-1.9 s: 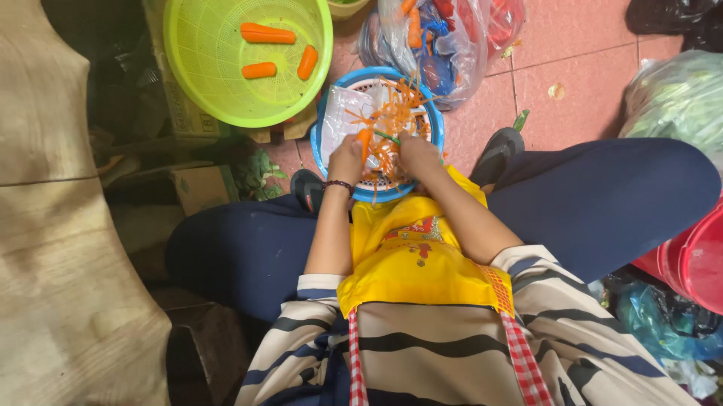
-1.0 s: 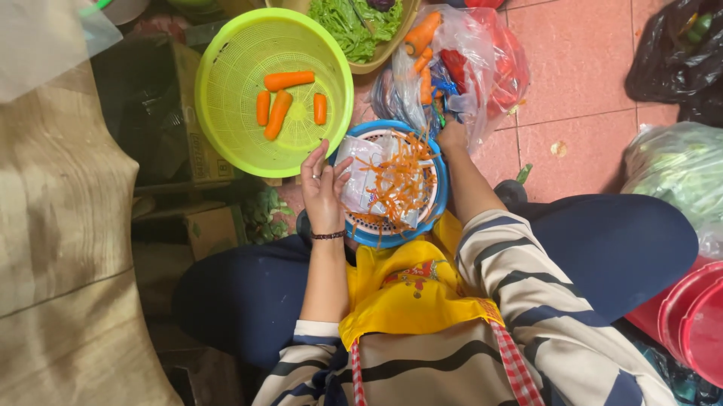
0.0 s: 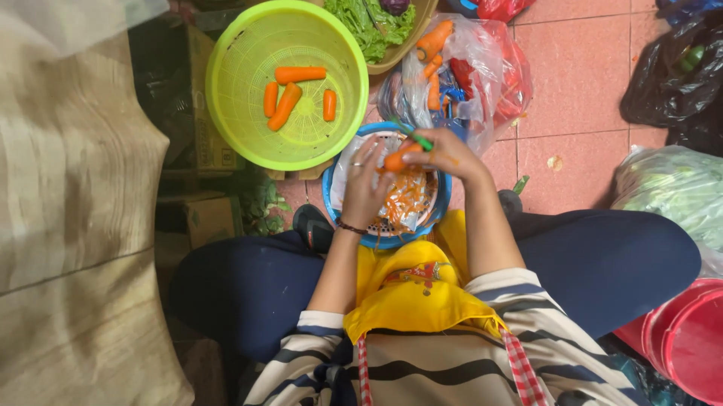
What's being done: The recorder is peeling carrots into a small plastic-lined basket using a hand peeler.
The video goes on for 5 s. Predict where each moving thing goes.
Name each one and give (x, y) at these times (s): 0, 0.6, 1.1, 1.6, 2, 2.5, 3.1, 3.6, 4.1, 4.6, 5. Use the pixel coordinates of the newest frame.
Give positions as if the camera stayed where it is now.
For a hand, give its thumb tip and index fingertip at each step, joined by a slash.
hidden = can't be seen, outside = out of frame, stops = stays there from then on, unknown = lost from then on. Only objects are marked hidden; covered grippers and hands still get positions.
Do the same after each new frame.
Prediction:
green hand peeler: (413, 135) (387, 196) (379, 198) (377, 197) (405, 170) (407, 160) (392, 173) (391, 172) (406, 162) (406, 166) (409, 160)
short stubby carrot: (401, 158) (375, 178) (370, 180) (371, 181) (380, 185) (394, 192) (373, 184) (377, 185) (384, 186) stops
left hand: (392, 173)/(384, 141) (359, 166)/(375, 162) (352, 168)/(367, 170) (356, 167)/(363, 174) (367, 171)/(374, 172) (385, 173)/(392, 172) (360, 167)/(368, 170) (366, 164)/(374, 164) (372, 168)/(380, 167) (370, 169)/(381, 166) (379, 168)/(389, 168)
right hand: (403, 164)/(405, 150) (395, 209)/(397, 202) (390, 211)/(390, 202) (386, 206)/(391, 202) (413, 185)/(417, 187) (419, 178)/(420, 175) (399, 189)/(404, 186) (402, 193)/(404, 180) (417, 180)/(414, 177) (416, 183)/(418, 180) (420, 179)/(420, 175)

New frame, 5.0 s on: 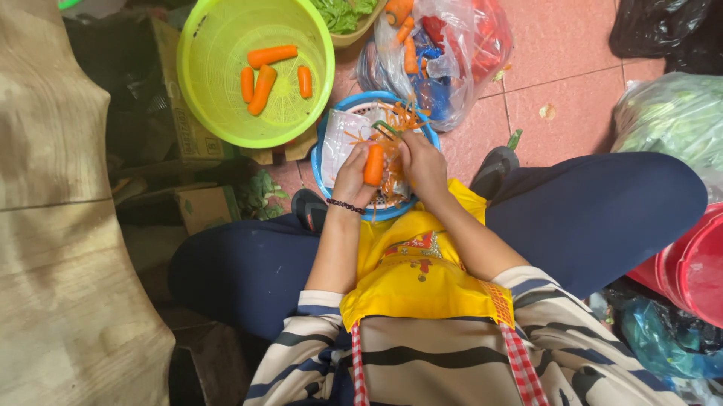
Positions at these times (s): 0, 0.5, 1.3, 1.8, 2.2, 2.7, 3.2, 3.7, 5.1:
green hand peeler: (387, 130) (383, 136) (370, 141) (376, 137) (361, 168) (364, 164) (358, 165) (359, 170) (357, 175)
short stubby carrot: (374, 165) (368, 161) (366, 164) (371, 165) (354, 159) (356, 161) (348, 154) (349, 157) (346, 162)
left hand: (362, 145)/(372, 143) (351, 141)/(363, 144) (352, 140)/(358, 142) (360, 142)/(370, 144) (336, 148)/(342, 144) (340, 146)/(348, 145) (332, 139)/(339, 146) stops
right hand: (400, 146)/(401, 143) (393, 152)/(395, 149) (382, 154)/(385, 150) (388, 151)/(392, 144) (374, 178)/(378, 174) (378, 172)/(381, 171) (373, 174)/(374, 169) (372, 178)/(373, 175) (370, 181)/(371, 179)

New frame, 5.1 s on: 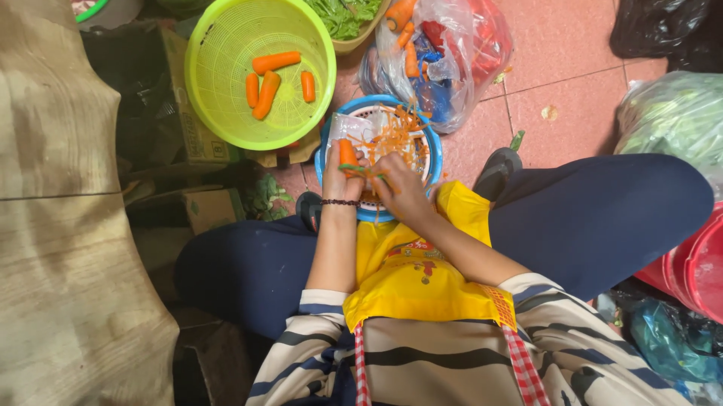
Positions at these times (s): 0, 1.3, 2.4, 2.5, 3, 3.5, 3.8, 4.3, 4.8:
green hand peeler: (358, 170) (384, 131) (363, 162) (359, 166) (362, 156) (374, 138) (385, 145) (443, 55) (437, 84)
short stubby carrot: (348, 158) (371, 163) (354, 158) (355, 157) (361, 160) (365, 165) (353, 164) (280, 124) (282, 113)
left hand: (333, 140)/(341, 145) (358, 141)/(367, 144) (339, 138)/(345, 143) (340, 136)/(347, 141) (345, 140)/(353, 142) (353, 141)/(361, 146) (339, 147)/(349, 153) (275, 131)/(285, 110) (306, 125)/(315, 101)
right hand: (371, 177)/(371, 174) (394, 144)/(398, 140) (377, 170)/(378, 169) (376, 174)/(376, 170) (379, 165)/(379, 163) (392, 149)/(391, 145) (399, 164)/(396, 150) (441, 70)/(440, 68) (438, 99)/(436, 99)

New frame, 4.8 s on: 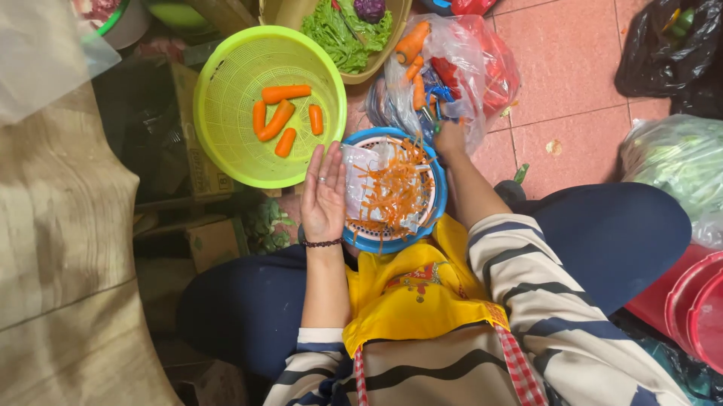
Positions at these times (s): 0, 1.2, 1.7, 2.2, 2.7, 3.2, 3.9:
green hand peeler: (437, 117) (457, 101) (441, 143) (384, 205) (361, 225) (375, 197) (411, 163)
long thin curved carrot: hidden hidden (395, 145) (358, 195) (352, 193) (376, 211) (382, 209)
left hand: (309, 174)/(319, 148) (334, 182)/(341, 159) (360, 193)/(362, 175) (342, 184)/(356, 173) (333, 187)/(352, 179) (362, 194)/(376, 187) (370, 195)/(386, 189)
right hand: (438, 132)/(436, 131) (437, 108)/(467, 124) (422, 156)/(423, 163) (388, 223)/(387, 213) (375, 237)/(375, 229) (388, 211)/(387, 200) (419, 180)/(418, 170)

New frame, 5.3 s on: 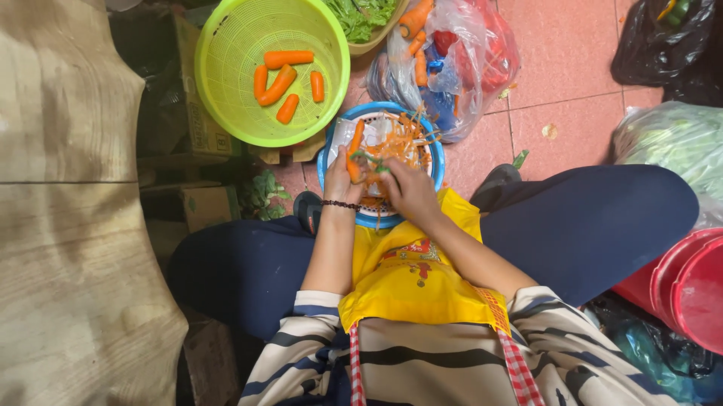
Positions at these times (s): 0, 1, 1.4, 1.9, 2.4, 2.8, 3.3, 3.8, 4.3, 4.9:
green hand peeler: (371, 161) (377, 155) (409, 129) (406, 134) (405, 132) (413, 127) (416, 129) (384, 153) (379, 157) (415, 126)
long thin curved carrot: (355, 152) (359, 153) (371, 160) (367, 162) (372, 160) (381, 162) (380, 164) (371, 162) (370, 164) (378, 163)
left hand: (338, 147)/(355, 143) (343, 147)/(358, 139) (357, 152)/(373, 146) (360, 157)/(365, 154) (363, 162)/(373, 151) (369, 162)/(380, 149) (372, 168)/(378, 154) (363, 165)/(369, 151) (364, 159)/(371, 149) (370, 160)/(383, 144)
right hand: (381, 175)/(380, 168) (389, 167)/(390, 163) (413, 147)/(414, 144) (411, 150)/(414, 149) (409, 151)/(412, 148) (416, 144)/(419, 145) (421, 144)/(423, 147) (394, 167)/(398, 166) (392, 171)/(392, 167) (418, 141)/(421, 140)

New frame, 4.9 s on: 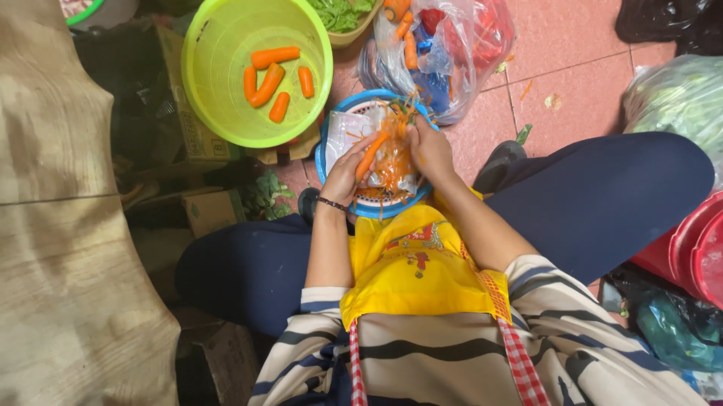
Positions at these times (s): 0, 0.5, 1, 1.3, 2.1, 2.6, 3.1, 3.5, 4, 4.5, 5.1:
green hand peeler: (406, 114) (393, 125) (395, 128) (394, 129) (400, 152) (374, 134) (370, 132) (384, 120) (402, 112) (391, 117) (406, 103)
long thin curved carrot: (371, 155) (371, 144) (373, 147) (374, 147) (360, 137) (354, 134) (361, 134) (363, 136) (374, 135) (368, 135) (375, 136)
left hand: (362, 153)/(374, 135) (366, 152)/(369, 138) (375, 155)/(376, 137) (375, 154)/(376, 137) (350, 143)/(347, 134) (350, 149)/(349, 131) (357, 153)/(357, 136) (357, 153)/(360, 136) (357, 156)/(367, 136) (362, 152)/(365, 137) (369, 152)/(374, 135)
right hand: (409, 129)/(413, 127) (398, 138)/(401, 137) (404, 140)/(407, 143) (399, 141)/(404, 146) (389, 139)/(391, 155) (384, 147)/(383, 145) (383, 142)/(387, 142) (389, 134)/(393, 136) (406, 123)/(407, 124) (393, 131)/(392, 125) (409, 118)/(410, 117)

